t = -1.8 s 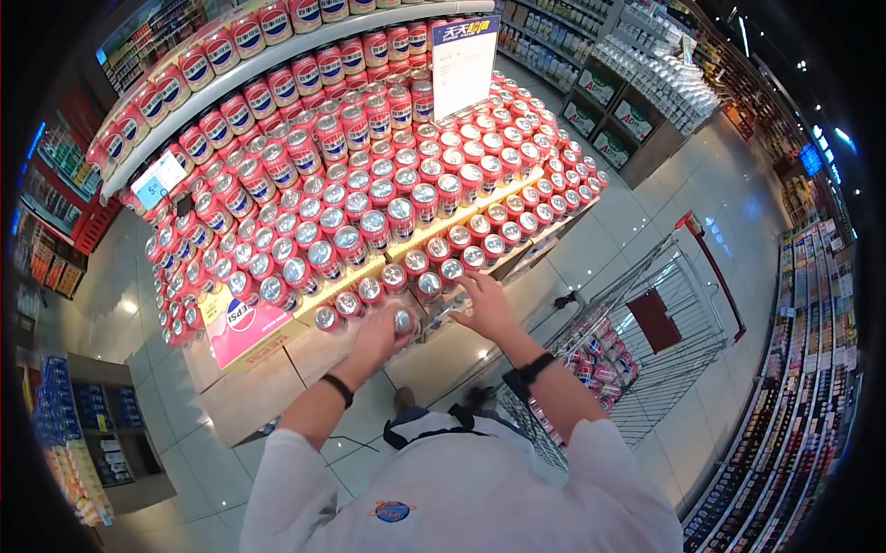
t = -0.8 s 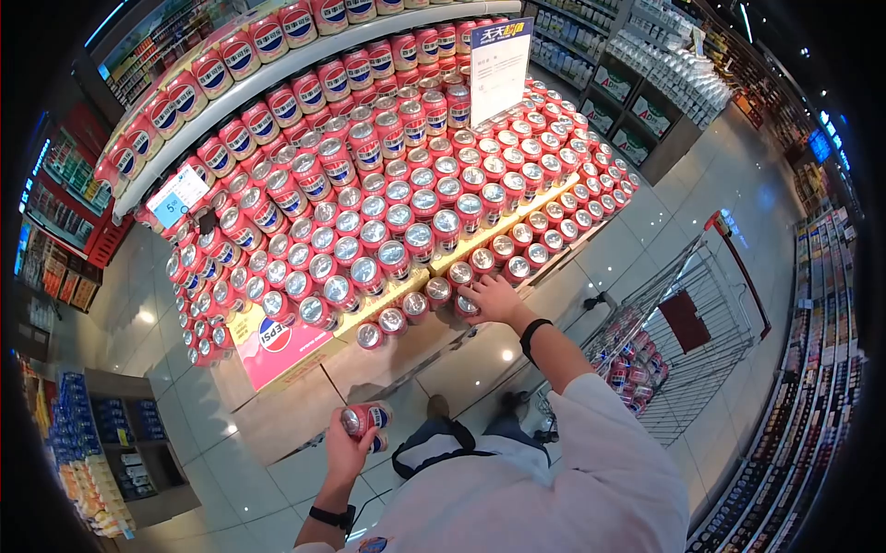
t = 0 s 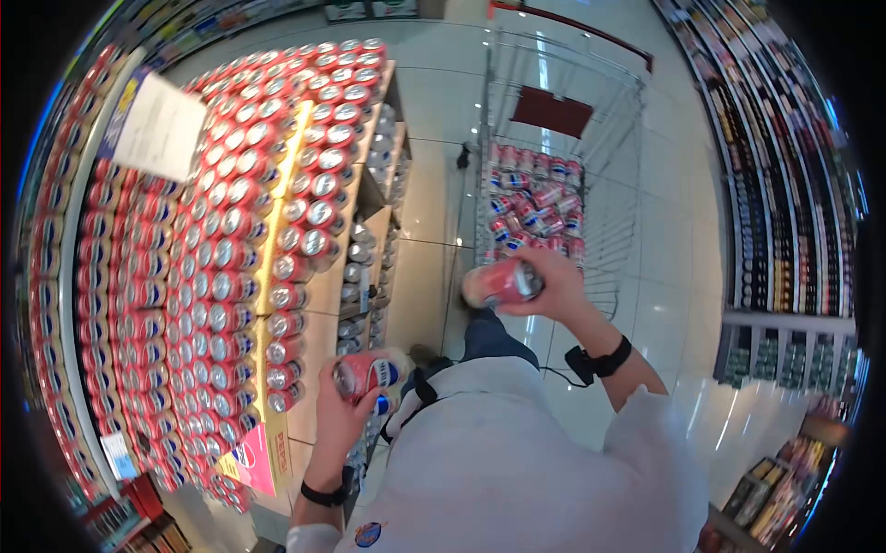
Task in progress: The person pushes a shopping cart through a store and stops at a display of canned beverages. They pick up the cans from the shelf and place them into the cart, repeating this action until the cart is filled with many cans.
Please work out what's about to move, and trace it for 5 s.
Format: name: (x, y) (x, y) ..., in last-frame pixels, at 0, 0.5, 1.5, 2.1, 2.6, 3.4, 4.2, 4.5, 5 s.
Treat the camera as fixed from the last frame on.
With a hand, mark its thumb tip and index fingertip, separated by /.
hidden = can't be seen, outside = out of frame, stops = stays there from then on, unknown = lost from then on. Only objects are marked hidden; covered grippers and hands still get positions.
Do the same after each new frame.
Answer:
pair of pink Pepsi cans: (368, 377) (554, 215) (503, 221) (511, 222) (542, 177) hidden hidden hidden hidden
pair of pink Pepsi cans: (504, 283) (634, 267) (609, 245) (598, 209) (568, 199) (567, 207) hidden hidden hidden
pair of pink Pepsi cans: hidden hidden hidden hidden hidden (356, 182) (313, 216) (318, 217) (328, 217)
left hand: (378, 390)/(339, 357) (560, 227)/(552, 198) (505, 225)/(497, 213) (526, 220)/(517, 204) (547, 199)/(537, 172) (450, 204)/(430, 193) (339, 228)/(308, 208) stops
right hand: (502, 309)/(513, 255) (622, 286)/(644, 258) (602, 266)/(613, 242) (585, 222)/(600, 208) (568, 194)/(582, 202) (569, 209)/(583, 209) (564, 264)/(568, 249) (592, 269)/(594, 259) (610, 263)/(634, 247)

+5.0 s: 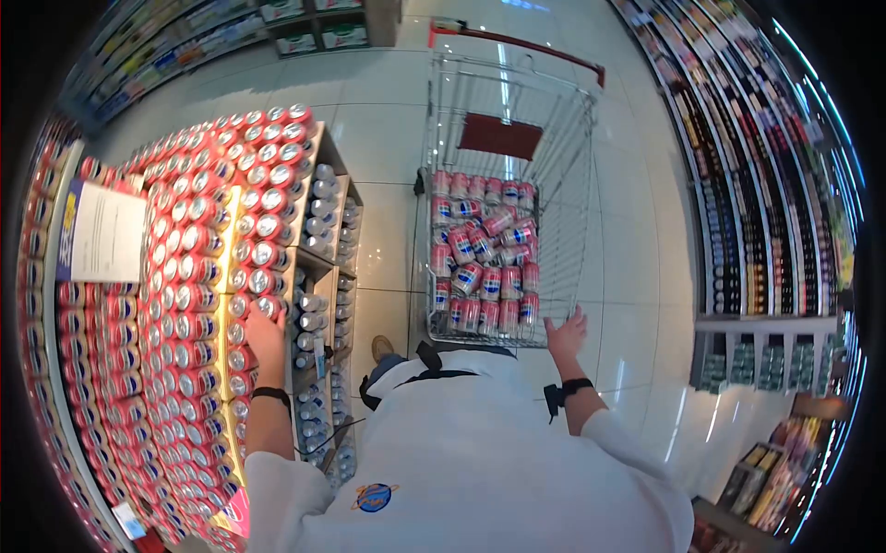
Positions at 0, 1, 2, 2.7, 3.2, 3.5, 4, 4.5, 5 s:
metal shopping cart with red handle: (501, 200) (512, 166) (519, 120) (520, 108) (510, 95) (496, 97) (385, 79) stops
pair of pink Pepsi cans: (266, 312) (400, 216) (487, 142) (469, 145) hidden hidden hidden hidden hidden
pair of pink Pepsi cans: hidden hidden hidden hidden hidden (270, 227) (255, 270) stops
pair of pink Pepsi cans: hidden hidden hidden hidden hidden (271, 215) (271, 215) (271, 215) (275, 235)
left hand: (282, 312)/(254, 303) (390, 229)/(364, 204) (482, 133)/(458, 143) (459, 146)/(444, 159) (446, 122)/(431, 113) (299, 225)/(270, 215) (278, 270)/(249, 264) (281, 277)/(250, 268) (279, 270)/(251, 269)
right hand: (553, 322)/(579, 305) (574, 283)/(581, 254) (573, 233)/(582, 230) (572, 232)/(581, 229) (573, 233)/(584, 226) (574, 237)/(587, 225) (563, 215)/(585, 194) (289, 192)/(268, 177) (282, 257)/(251, 243)

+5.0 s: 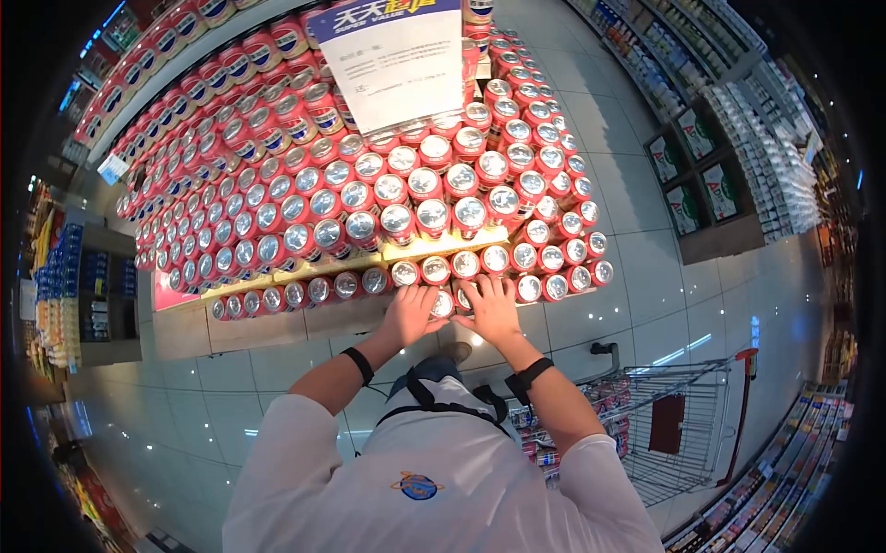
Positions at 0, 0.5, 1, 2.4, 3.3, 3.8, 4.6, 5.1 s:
metal shopping cart with red handle: (644, 422) (644, 422) (644, 422) (644, 422) (644, 422) (644, 422) (638, 448) (652, 463)
pair of pink Pepsi cans: (432, 304) (431, 309) (430, 311) (587, 424) (586, 446) (638, 454) (612, 462) (630, 463)
pair of pink Pepsi cans: (478, 296) (480, 295) (478, 295) (618, 510) (618, 422) (622, 418) (622, 418) hidden
left hand: (443, 323)/(436, 291) (443, 325)/(439, 286) (442, 327)/(440, 294) (568, 428)/(583, 394) (578, 454)/(578, 413) (629, 447)/(635, 428) (622, 456)/(613, 440) (611, 473)/(617, 466)
right hand: (458, 319)/(463, 280) (459, 315)/(467, 278) (460, 315)/(466, 278) (611, 508)/(634, 514) (632, 422)/(623, 433) (636, 442)/(636, 443) (594, 515)/(598, 516) (592, 516)/(597, 519)

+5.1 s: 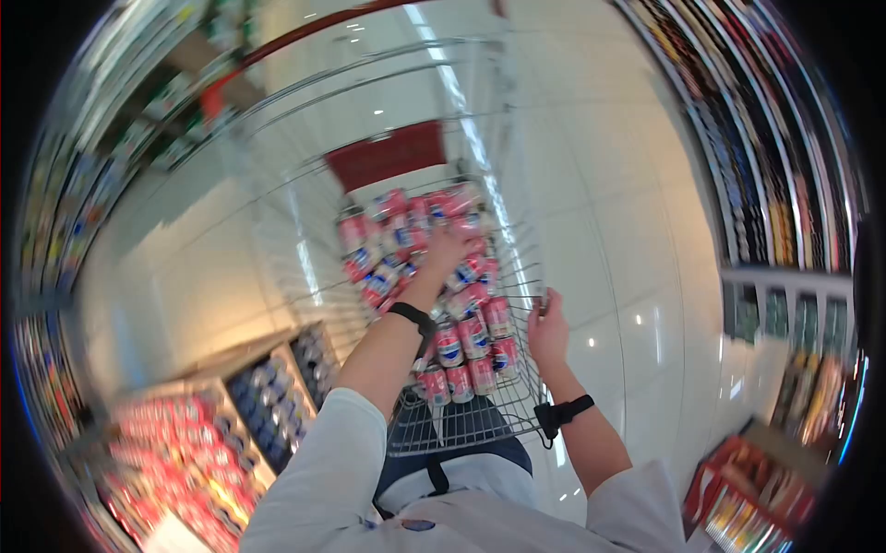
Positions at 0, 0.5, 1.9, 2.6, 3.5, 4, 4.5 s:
metal shopping cart with red handle: (408, 242) (410, 191) stops
pair of pink Pepsi cans: (200, 424) (200, 424) (217, 434) (211, 395) (228, 409) (230, 406) (228, 377)
left hand: (474, 250)/(465, 234) (261, 501)/(243, 481) outside (247, 491)/(215, 480) (238, 451)/(217, 452) (242, 454)/(219, 450) (230, 468)/(206, 460)
right hand: (535, 310)/(547, 291) (489, 349)/(503, 322) (226, 497)/(210, 496) (218, 446)/(186, 442) (221, 438)/(197, 428) (223, 438)/(201, 427) (210, 430)/(187, 405)

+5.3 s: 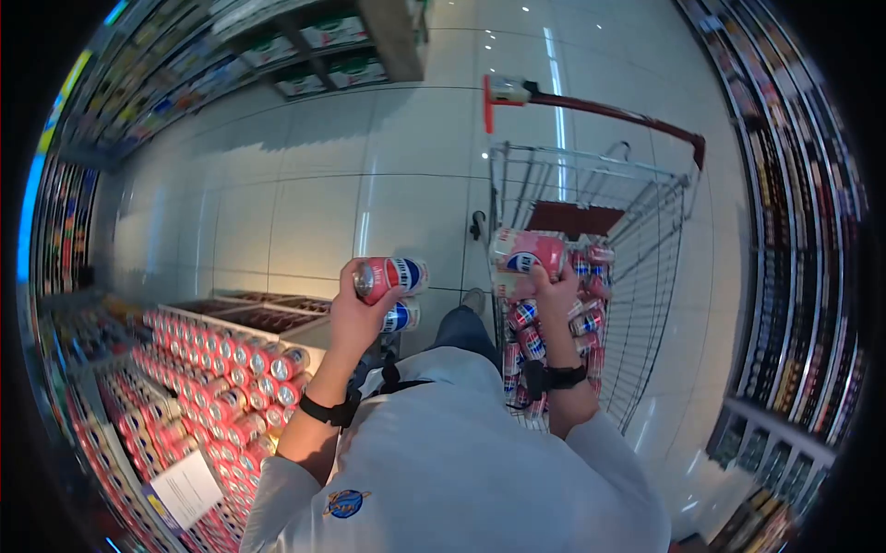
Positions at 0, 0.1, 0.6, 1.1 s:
pair of pink Pepsi cans: (390, 289) (400, 279) (482, 248) (547, 252)
pair of pink Pepsi cans: (527, 260) (538, 266) (571, 303) (586, 372)
left hand: (401, 292)/(365, 262) (419, 280)/(385, 247) (521, 254)/(511, 208) (585, 260)/(594, 228)
right hand: (530, 268)/(541, 258) (537, 270)/(546, 264) (577, 307)/(578, 311) (597, 380)/(583, 384)

